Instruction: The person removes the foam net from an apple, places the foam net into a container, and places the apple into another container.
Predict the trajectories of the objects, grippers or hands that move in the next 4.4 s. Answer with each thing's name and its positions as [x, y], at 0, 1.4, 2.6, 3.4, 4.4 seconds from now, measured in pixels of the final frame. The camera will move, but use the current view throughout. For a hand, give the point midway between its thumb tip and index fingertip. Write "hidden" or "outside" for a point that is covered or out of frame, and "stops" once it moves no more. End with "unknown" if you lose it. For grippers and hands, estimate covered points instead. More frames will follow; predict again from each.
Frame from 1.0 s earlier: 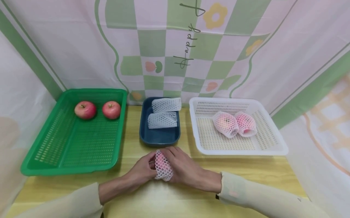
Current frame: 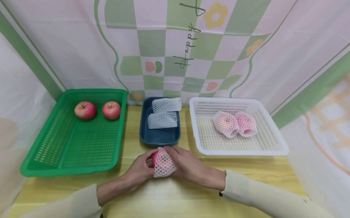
red apple: [162, 162] [157, 161] [153, 159] [132, 140] [91, 120]
white foam net: [165, 162] [170, 158] [158, 128] [161, 134] [163, 135]
left hand: [164, 161] [166, 160] [158, 155] [138, 137] [94, 118]
right hand: [172, 159] [183, 153] [177, 126] [176, 128] [224, 111]

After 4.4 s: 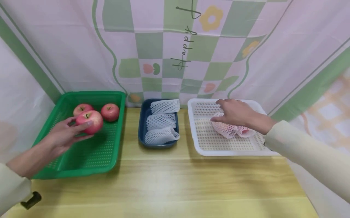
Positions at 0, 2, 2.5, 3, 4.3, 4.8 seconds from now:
red apple: [90, 122] hidden hidden [78, 129] stops
red apple: [225, 127] [223, 124] [222, 122] [221, 117] [191, 133] [180, 145]
white foam net: [224, 128] [221, 124] [219, 123] [219, 117] [188, 133] [177, 144]
right hand: [221, 111] [230, 128] [230, 126] [229, 121] [201, 134] [190, 145]

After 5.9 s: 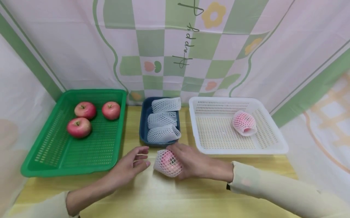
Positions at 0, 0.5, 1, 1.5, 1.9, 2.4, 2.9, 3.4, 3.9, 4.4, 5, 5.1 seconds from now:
red apple: [171, 163] [169, 165] [166, 167] [166, 167] [165, 166] [163, 166] [162, 166] [157, 165] [152, 169] [150, 175] [142, 163] [140, 160]
white foam net: [168, 163] [166, 165] [164, 167] [165, 168] [166, 167] [166, 167] [168, 166] [169, 165] [173, 161] [174, 142] [168, 116] [167, 114]
left hand: [157, 155] [160, 160] [162, 164] [164, 166] [167, 166] [169, 165] [166, 165] [165, 165] [160, 168] [158, 174] [150, 162] [148, 158]
right hand: [180, 163] [178, 166] [176, 167] [175, 166] [172, 166] [169, 166] [175, 163] [184, 163] [190, 157] [192, 141] [188, 116] [186, 113]

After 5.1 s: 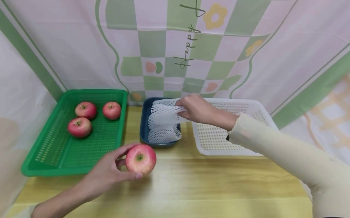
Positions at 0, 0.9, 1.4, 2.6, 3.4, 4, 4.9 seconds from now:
red apple: [141, 160] [111, 123] [102, 122] [105, 127] stops
left hand: [149, 159] [118, 121] [109, 118] [108, 124] [111, 125] [110, 127] [110, 119]
right hand: [187, 113] [177, 107] [179, 101] [246, 106] [258, 124] [251, 126] [245, 126]

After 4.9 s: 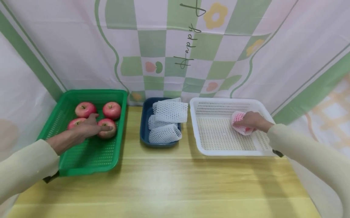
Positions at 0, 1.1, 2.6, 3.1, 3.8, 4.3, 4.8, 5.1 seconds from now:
red apple: [243, 123] [221, 115] [179, 146] [173, 155] [170, 164] stops
white foam net: [242, 123] [218, 114] [176, 145] [169, 155] [167, 164] stops
left hand: [109, 120] [118, 118] [147, 133] [158, 149] [164, 161] [166, 163] [171, 166] [172, 165]
right hand: [245, 126] [226, 117] [187, 144] [180, 155] [179, 165] [176, 167] stops

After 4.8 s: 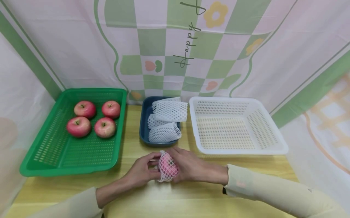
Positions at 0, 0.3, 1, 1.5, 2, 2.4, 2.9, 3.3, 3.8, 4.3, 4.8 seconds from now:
red apple: [169, 166] [168, 166] [166, 165] [164, 164] [162, 165] [158, 166] [155, 170] [151, 168] [134, 153] [112, 139] [102, 140]
white foam net: [168, 166] [168, 166] [168, 165] [169, 165] [171, 164] [177, 160] [173, 140] [164, 124] [156, 116] [155, 119] [155, 120]
left hand: [171, 165] [172, 164] [173, 164] [171, 164] [171, 163] [168, 164] [164, 167] [160, 167] [141, 151] [120, 134] [108, 136]
right hand: [176, 166] [175, 166] [174, 166] [176, 166] [185, 165] [194, 158] [193, 141] [188, 124] [177, 114] [173, 115] [171, 114]

